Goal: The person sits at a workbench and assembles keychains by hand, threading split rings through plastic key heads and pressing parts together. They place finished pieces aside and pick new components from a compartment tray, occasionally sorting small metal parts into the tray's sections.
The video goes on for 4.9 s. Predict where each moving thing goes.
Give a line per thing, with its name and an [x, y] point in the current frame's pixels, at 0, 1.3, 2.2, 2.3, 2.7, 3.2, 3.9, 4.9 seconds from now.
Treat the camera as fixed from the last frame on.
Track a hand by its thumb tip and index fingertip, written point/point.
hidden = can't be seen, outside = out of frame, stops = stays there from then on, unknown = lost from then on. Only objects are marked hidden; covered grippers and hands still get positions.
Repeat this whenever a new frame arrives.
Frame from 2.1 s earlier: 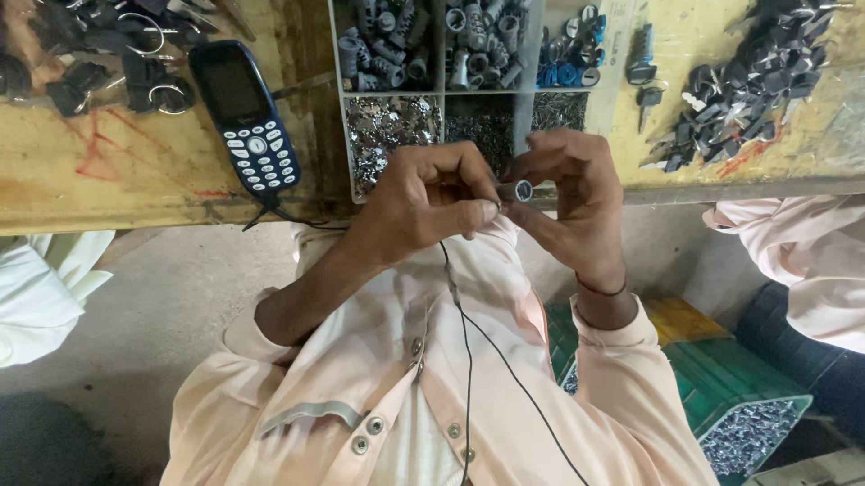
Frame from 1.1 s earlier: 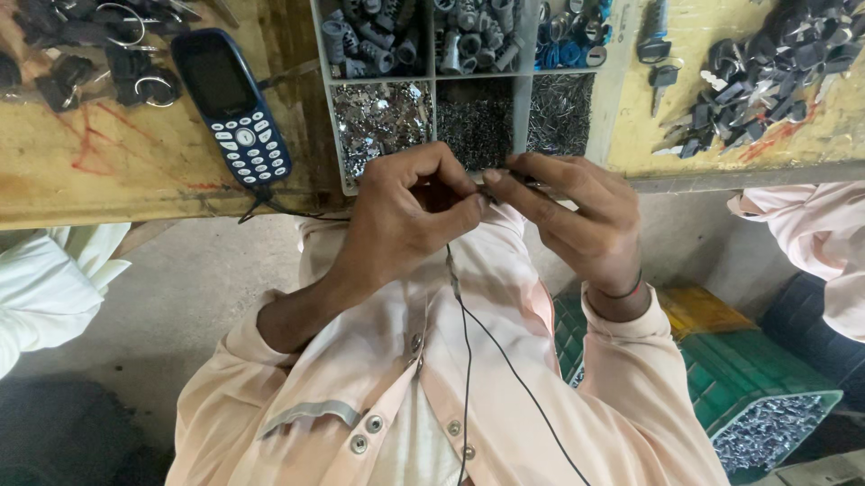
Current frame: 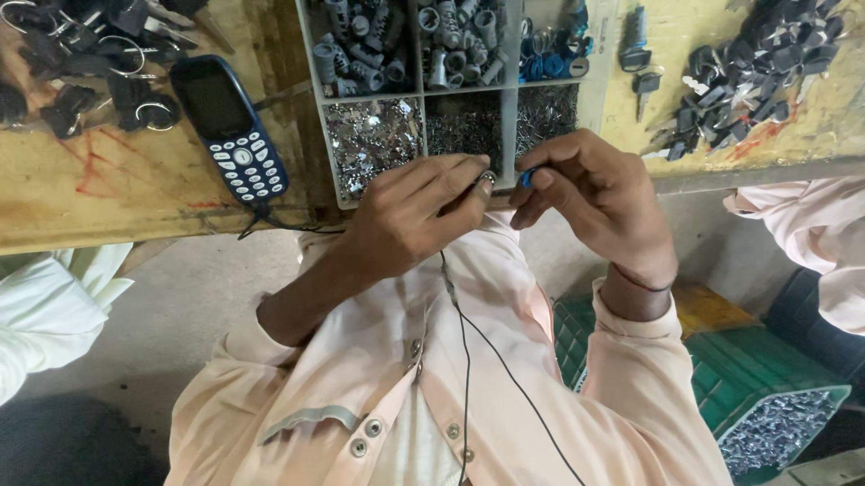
pair of black-headed keys with lock cylinder: [638, 65] [514, 159] hidden hidden hidden hidden hidden hidden
small shiny metal plate: hidden hidden hidden hidden hidden [420, 185] [486, 199] [472, 200]
left hand: [476, 203]/[474, 190] [483, 198]/[492, 173] [418, 215]/[413, 201] [386, 179]/[381, 168] [381, 168]/[369, 167] [418, 182]/[416, 169] [473, 201]/[483, 185] [467, 200]/[467, 189]
right hand: [538, 182]/[527, 166] [526, 187]/[582, 171] [555, 77]/outside [505, 144]/[517, 91] [466, 158]/[475, 144] [489, 169]/[489, 163] [496, 198]/[487, 193] [567, 136]/[575, 130]

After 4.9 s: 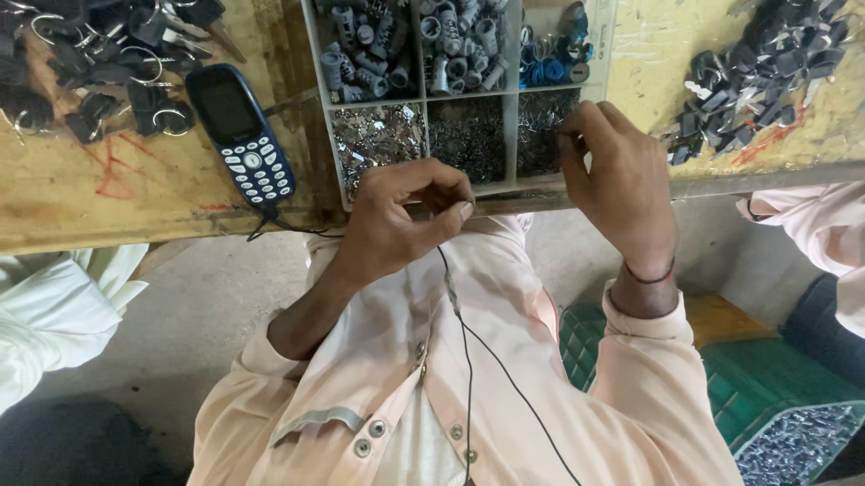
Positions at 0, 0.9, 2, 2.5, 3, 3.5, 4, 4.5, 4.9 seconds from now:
small shiny metal plate: [470, 205] [480, 207] [424, 177] [408, 175] [410, 178] [413, 180] [414, 183] [417, 187] [419, 189]
left hand: [466, 205]/[466, 194] [469, 214]/[469, 197] [421, 181]/[423, 174] [400, 179]/[395, 176] [401, 184]/[403, 176] [405, 186]/[405, 177] [405, 188]/[406, 181] [408, 191]/[406, 182] [412, 192]/[408, 185]
right hand: [565, 143]/[572, 137] [488, 207]/[497, 197] [545, 134]/[552, 126] [462, 161]/[469, 149] [494, 149]/[497, 130] [455, 162]/[455, 144] [494, 144]/[497, 125] [483, 142]/[474, 129] [478, 156]/[482, 128]

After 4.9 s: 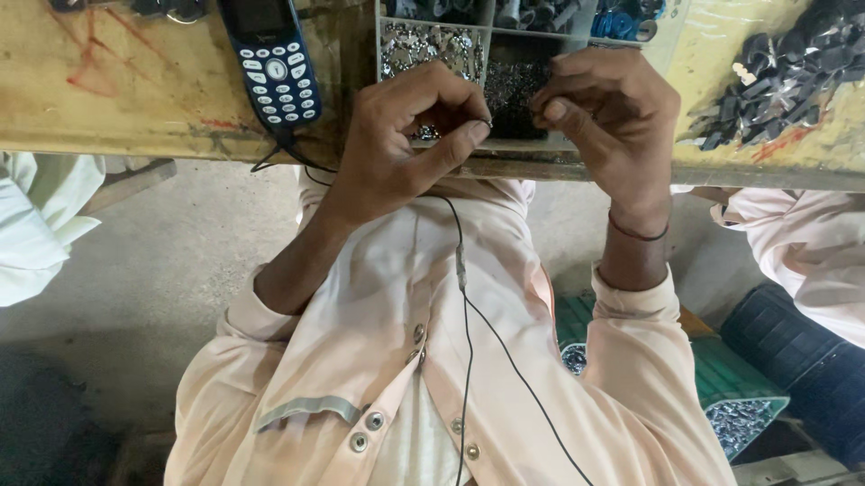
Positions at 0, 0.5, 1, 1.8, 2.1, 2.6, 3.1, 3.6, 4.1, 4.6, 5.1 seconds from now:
small shiny metal plate: [487, 124] [485, 128] [484, 132] [502, 113] [505, 111] [507, 108] [505, 108] [548, 99] [559, 114] [558, 120] [536, 130]
left hand: [479, 127]/[473, 119] [477, 128]/[470, 123] [476, 133]/[470, 123] [496, 118]/[485, 109] [499, 115]/[492, 104] [499, 111]/[489, 106] [498, 110]/[491, 101] [535, 104]/[539, 97] [549, 111]/[551, 105] [549, 115]/[549, 106] [541, 135]/[543, 124]
right hand: [548, 99]/[562, 65] [529, 118]/[524, 105] [507, 115]/[514, 109] [517, 99]/[530, 78] [548, 98]/[565, 82] [542, 103]/[525, 82] [544, 84]/[545, 73] [557, 112]/[570, 104] [568, 120]/[575, 115] [565, 126]/[570, 119] [544, 140]/[561, 125]

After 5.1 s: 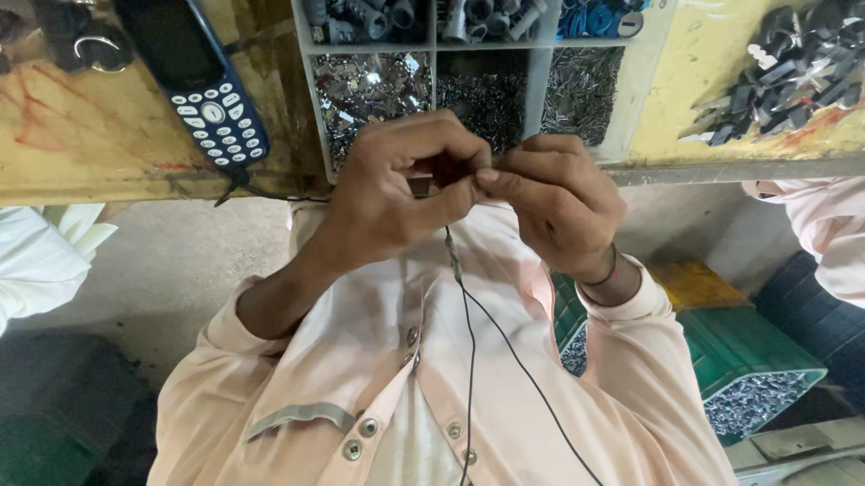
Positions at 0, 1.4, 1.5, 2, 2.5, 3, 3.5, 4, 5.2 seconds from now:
grey lock cylinder: hidden [510, 159] [510, 163] [498, 168] [483, 150] [490, 139] [497, 139] [491, 147] [499, 174]
blue lock cap: hidden hidden hidden hidden hidden hidden hidden [594, 51] [505, 175]
left hand: [480, 187]/[484, 173] [481, 184]/[470, 180] [484, 184]/[469, 181] [497, 181]/[479, 174] [478, 171]/[485, 154] [482, 159]/[488, 152] [488, 163]/[495, 154] [487, 171]/[497, 163] [506, 179]/[540, 151]
right hand: [494, 180]/[505, 172] [537, 149]/[513, 136] [539, 150]/[515, 137] [534, 166]/[516, 150] outside outside outside [613, 67]/[628, 36] [532, 180]/[542, 134]

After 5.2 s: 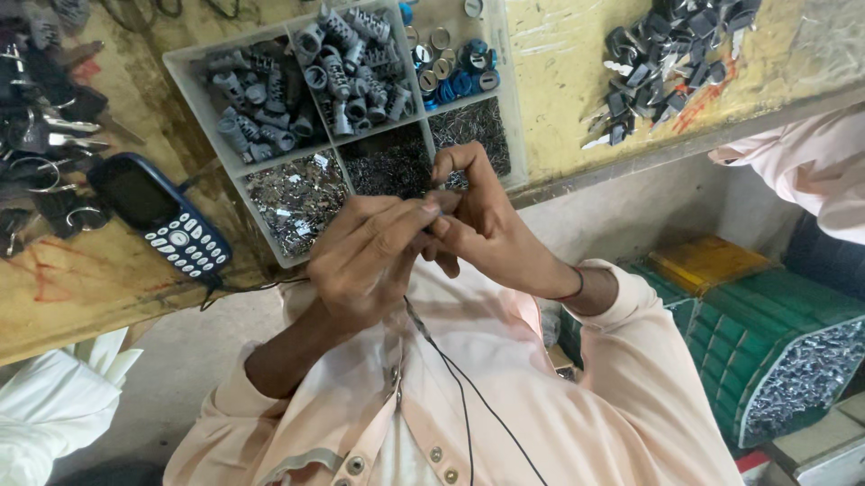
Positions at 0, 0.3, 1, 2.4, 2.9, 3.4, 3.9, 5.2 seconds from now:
grey lock cylinder: [430, 219] [382, 200] [421, 205] [567, 43] stops
blue lock cap: [435, 219] [391, 196] [429, 202] [569, 60] stops
pair of black-headed keys: hidden [624, 48] [478, 200] [571, 94] stops
small shiny metal plate: hidden hidden hidden hidden [377, 225] [412, 211] [421, 220] [380, 237]
left hand: [418, 226]/[424, 200] [390, 209]/[382, 188] [403, 224]/[401, 196] [305, 227]/[285, 224] [373, 231]/[370, 215] [391, 219]/[396, 203] [400, 225]/[405, 209] [377, 234]/[373, 225]
right hand: [439, 221]/[439, 182] [621, 53]/[645, 32] [476, 194]/[452, 176] [398, 178]/[392, 164] [436, 167]/[443, 170] [424, 206]/[421, 199] [429, 213]/[428, 208] [453, 171]/[465, 162]

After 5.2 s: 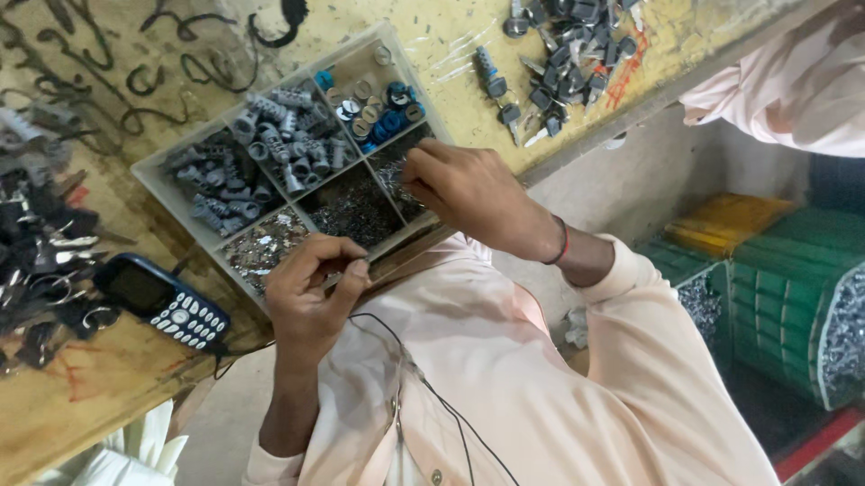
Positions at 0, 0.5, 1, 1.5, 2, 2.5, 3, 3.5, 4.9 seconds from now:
small shiny metal plate: [365, 262] [376, 228] [382, 240] [365, 256] [355, 258] [359, 239] hidden hidden hidden
grey lock cylinder: hidden hidden hidden hidden [299, 106] [357, 225] [373, 239] [360, 232] [367, 241]
left hand: [361, 260]/[356, 253] [360, 234]/[371, 220] [362, 251]/[365, 240] [357, 269]/[365, 254] [344, 267]/[352, 254] [351, 250]/[355, 243] [365, 251]/[364, 251] [363, 249]/[349, 231] [372, 260]/[358, 249]
right hand: [416, 188]/[424, 177] [388, 238]/[390, 222] [392, 238]/[397, 225] [364, 217]/[352, 201] [313, 120]/[269, 109] [386, 216]/[348, 213] [404, 221]/[360, 225] [378, 201]/[364, 187] [395, 230]/[395, 208]

